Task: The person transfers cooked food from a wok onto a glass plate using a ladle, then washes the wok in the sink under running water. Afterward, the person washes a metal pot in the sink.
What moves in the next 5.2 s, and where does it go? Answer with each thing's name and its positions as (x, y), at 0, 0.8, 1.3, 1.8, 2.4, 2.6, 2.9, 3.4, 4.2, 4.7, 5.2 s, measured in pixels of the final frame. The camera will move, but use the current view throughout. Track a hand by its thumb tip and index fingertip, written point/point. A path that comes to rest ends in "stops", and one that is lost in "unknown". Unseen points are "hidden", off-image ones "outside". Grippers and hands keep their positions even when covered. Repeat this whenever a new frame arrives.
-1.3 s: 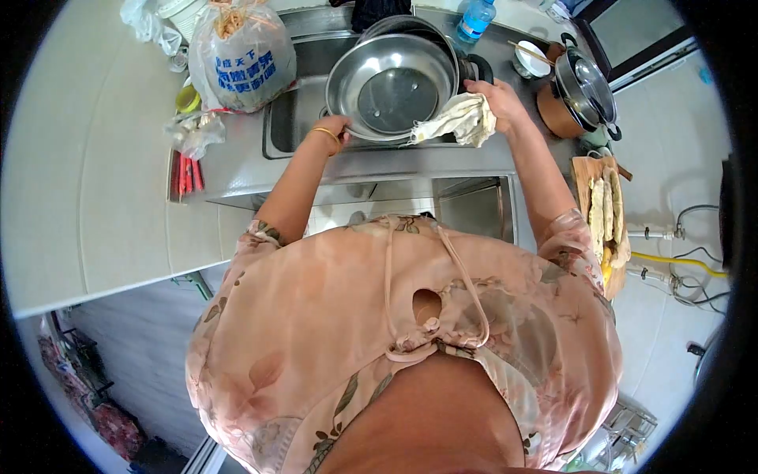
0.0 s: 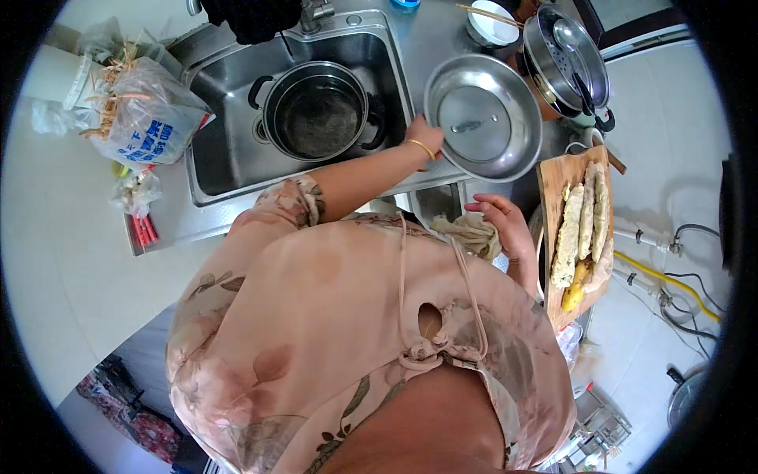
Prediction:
shallow steel basin: (482, 117) (456, 91) stops
off-white dishcloth: (470, 233) (344, 112) (357, 27) (367, 38) (431, 51) stops
metal pot with black handles: (316, 110) (298, 109) (295, 113) (282, 112) (265, 105) (266, 107) (272, 105) (265, 96) (289, 107) (275, 103) (260, 95)
steel wool scrubber: hidden hidden hidden (354, 99) (358, 98) (338, 76) (280, 86) (300, 114) (259, 96) (293, 102) (295, 96)
left hand: (439, 131)/(434, 123) (247, 100)/(249, 107) (237, 103)/(241, 111) (218, 114)/(224, 121) (208, 109)/(215, 118) (209, 113)/(218, 123) (220, 110)/(227, 123) (215, 107)/(224, 118) (250, 59)/(249, 67) (222, 91)/(223, 95) (217, 96)/(214, 99)
right hand: (483, 204)/(475, 198) (319, 78)/(321, 81) outside (351, 4)/(358, 10) (364, 112)/(361, 99) (345, 95)/(344, 80) (294, 98)/(289, 94) (297, 123)/(295, 117) (258, 106)/(258, 92) (302, 108)/(300, 105) (255, 96)/(256, 90)

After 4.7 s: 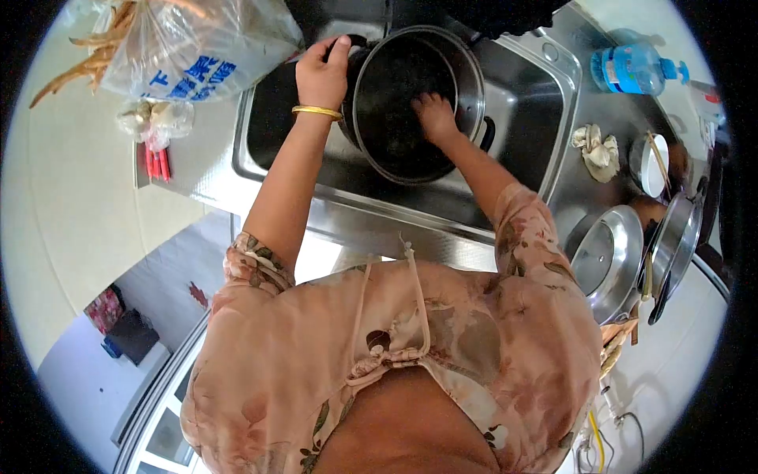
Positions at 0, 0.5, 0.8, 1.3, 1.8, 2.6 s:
metal pot with black handles: (415, 104) (406, 90) (416, 87) (428, 95) (418, 113) (433, 117)
steel wool scrubber: (423, 96) (429, 89) (432, 85) (438, 78) (390, 144) (385, 120)
left hand: (343, 40)/(340, 42) (337, 53)/(327, 49) (341, 53)/(332, 49) (368, 51)/(354, 43) (367, 50)/(349, 44) (417, 68)/(407, 46)
right hand: (426, 103)/(423, 96) (374, 54)/(378, 44) (365, 115)/(364, 103) (442, 97)/(438, 86) (388, 148)/(389, 138) (393, 126)/(384, 108)

